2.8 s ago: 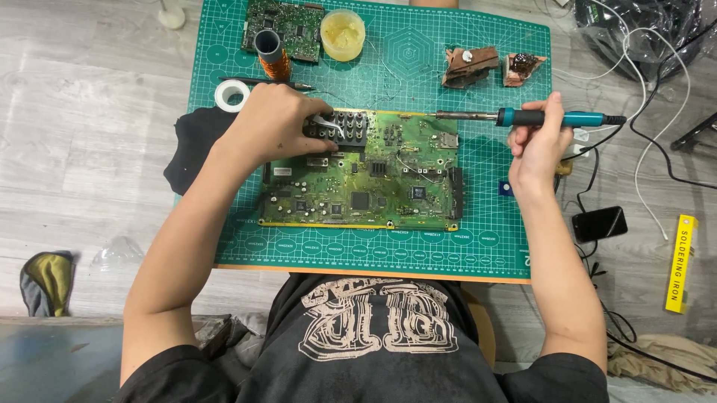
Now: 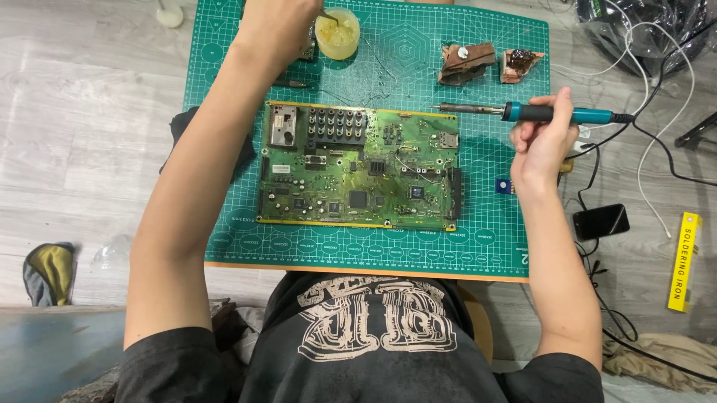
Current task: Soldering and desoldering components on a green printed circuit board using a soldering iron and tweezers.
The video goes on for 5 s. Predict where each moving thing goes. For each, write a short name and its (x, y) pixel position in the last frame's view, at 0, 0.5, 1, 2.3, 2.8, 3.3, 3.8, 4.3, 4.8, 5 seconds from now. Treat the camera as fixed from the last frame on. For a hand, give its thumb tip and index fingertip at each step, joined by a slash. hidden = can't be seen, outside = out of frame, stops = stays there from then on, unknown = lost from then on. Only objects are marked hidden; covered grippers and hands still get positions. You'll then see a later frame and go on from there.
teal soldering iron: (533, 113) (534, 117) (519, 118) (510, 121) stops
curved black tweezers: hidden (386, 91) (395, 117) (394, 116) (391, 105) (365, 67) (324, 24) (325, 27) (330, 27) (333, 27)
right hand: (567, 91)/(531, 100) (569, 93)/(534, 111) (549, 93)/(517, 113) (540, 95)/(509, 115) stops

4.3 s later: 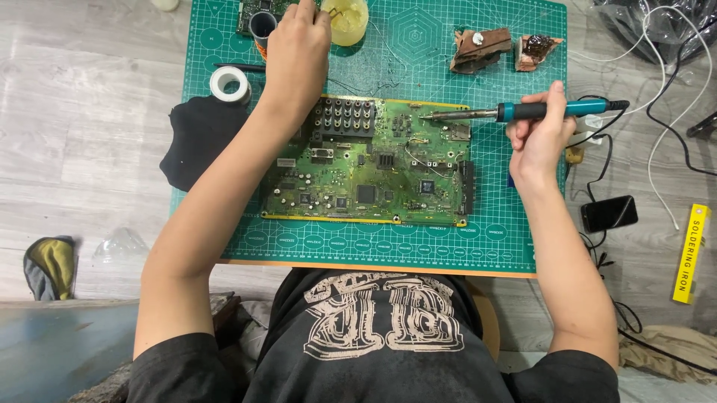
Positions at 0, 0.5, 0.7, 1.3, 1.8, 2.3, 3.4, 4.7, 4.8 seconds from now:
teal soldering iron: (524, 111) (526, 110) (526, 111) (529, 110) (530, 109) (550, 113) (529, 113) stops
curved black tweezers: (332, 12) (338, 12) (341, 12) (335, 10) (329, 7) (411, 90) (406, 105) (407, 101) (406, 99)
left hand: (300, 40)/(316, 28) (296, 27)/(320, 17) (299, 15)/outside (299, 22)/(320, 19) (298, 3)/(304, 12) (384, 80)/(393, 89) (371, 99)/(387, 107) stops
right hand: (557, 85)/(525, 106) (558, 85)/(526, 105) (558, 85)/(526, 105) (561, 85)/(529, 104) (564, 85)/(530, 103) (589, 89)/(551, 108) (564, 88)/(530, 109) stops

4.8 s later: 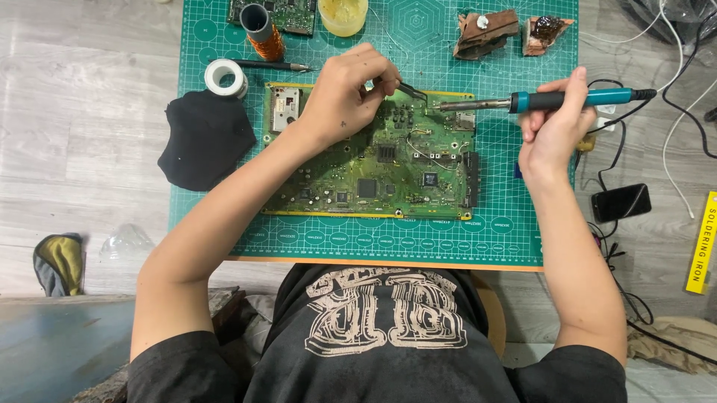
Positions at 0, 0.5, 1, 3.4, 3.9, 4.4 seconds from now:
curved black tweezers: (407, 88) (407, 89) (405, 79) hidden hidden (346, 19)
round tub of yellow flux: (343, 12) (343, 12) (343, 12) hidden (358, 14) (355, 18)

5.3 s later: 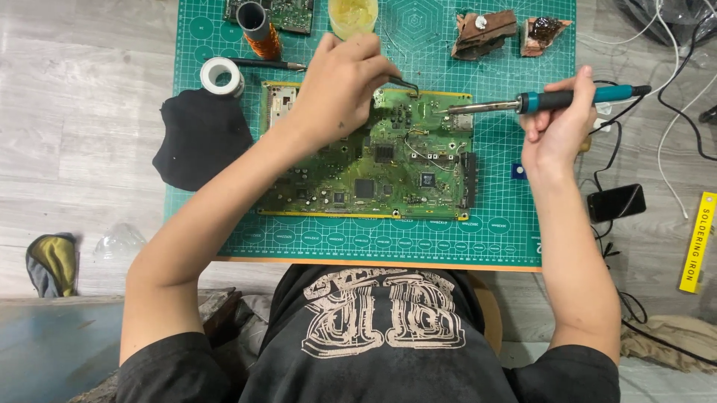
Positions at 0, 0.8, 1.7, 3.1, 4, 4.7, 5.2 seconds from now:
teal soldering iron: (547, 101) (536, 101) (535, 102) (531, 96) (527, 98) (531, 98) (534, 100)
curved black tweezers: (398, 82) (405, 97) (404, 97) (380, 63) (382, 68) (351, 15) outside
left hand: (380, 72)/(392, 72) (378, 85)/(400, 88) (376, 84)/(398, 88) (367, 63)/(376, 62) (368, 69)/(377, 67) (320, 38)/(347, 12) (321, 23)/(327, 26)
right hand: (584, 70)/(547, 93) (576, 74)/(539, 96) (577, 75)/(538, 96) (570, 67)/(529, 86) (567, 68)/(525, 85) (568, 69)/(530, 90) (569, 72)/(533, 94)

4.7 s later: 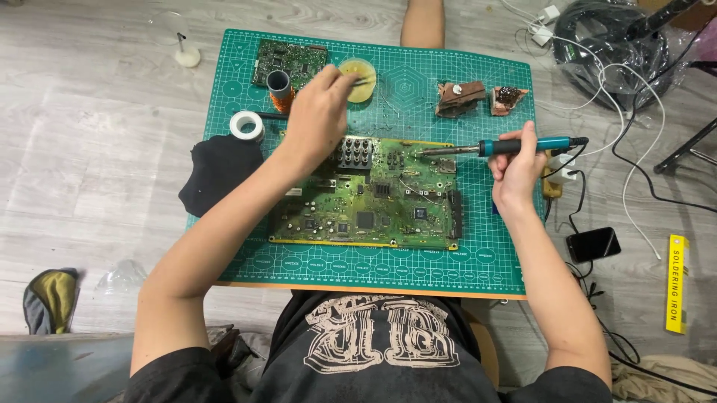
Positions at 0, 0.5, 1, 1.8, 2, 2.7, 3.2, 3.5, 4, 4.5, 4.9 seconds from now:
curved black tweezers: (358, 81) (353, 66) (360, 68) (364, 94) (359, 94) (350, 84) (349, 84) (347, 90) (345, 86) (345, 84) (349, 92)
left hand: (333, 97)/(355, 79) (332, 87)/(337, 89) (347, 81)/(346, 87) (331, 96)/(346, 100) (326, 93)/(340, 100) (326, 80)/(335, 84) (312, 87)/(326, 95) (310, 93)/(324, 102) (315, 98)/(332, 90) (314, 87)/(333, 79) (320, 99)/(339, 87)

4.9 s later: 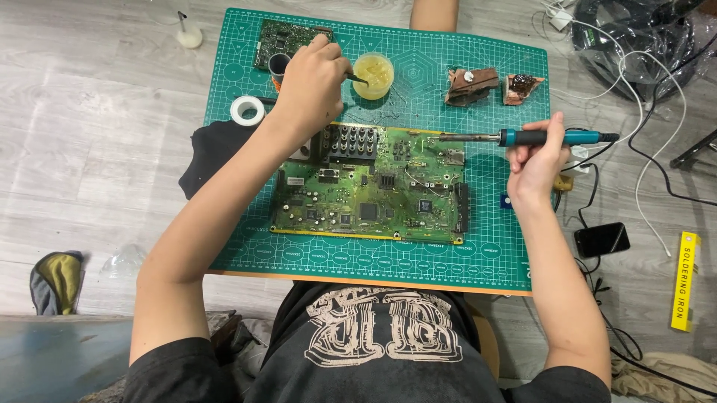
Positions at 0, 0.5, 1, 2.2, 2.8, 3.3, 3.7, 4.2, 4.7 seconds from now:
curved black tweezers: (354, 77) (357, 66) (357, 64) (402, 133) (403, 136) (398, 126) (395, 120) (395, 120) (392, 114)
left hand: (324, 85)/(344, 72) (343, 64)/(350, 61) (345, 64)/(349, 59) (395, 131)/(394, 131) (396, 133)/(397, 135) (388, 127)/(393, 119) (386, 121)/(393, 115) (386, 121)/(393, 115) (383, 113)/(390, 109)
right hand: (557, 115)/(526, 133) (557, 115)/(527, 132) (557, 115)/(527, 131) (551, 118)/(517, 130) (547, 119)/(514, 132) (548, 118)/(517, 137) (543, 117)/(514, 136) stops

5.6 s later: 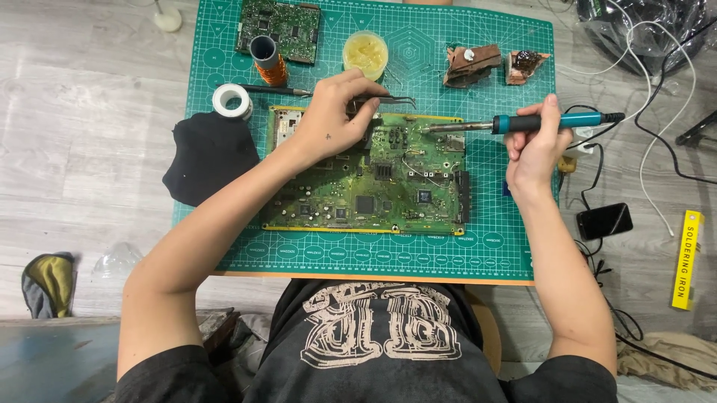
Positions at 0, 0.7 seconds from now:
curved black tweezers: (388, 98) (405, 60)
left hand: (377, 100)/(385, 94) (398, 66)/(393, 65)

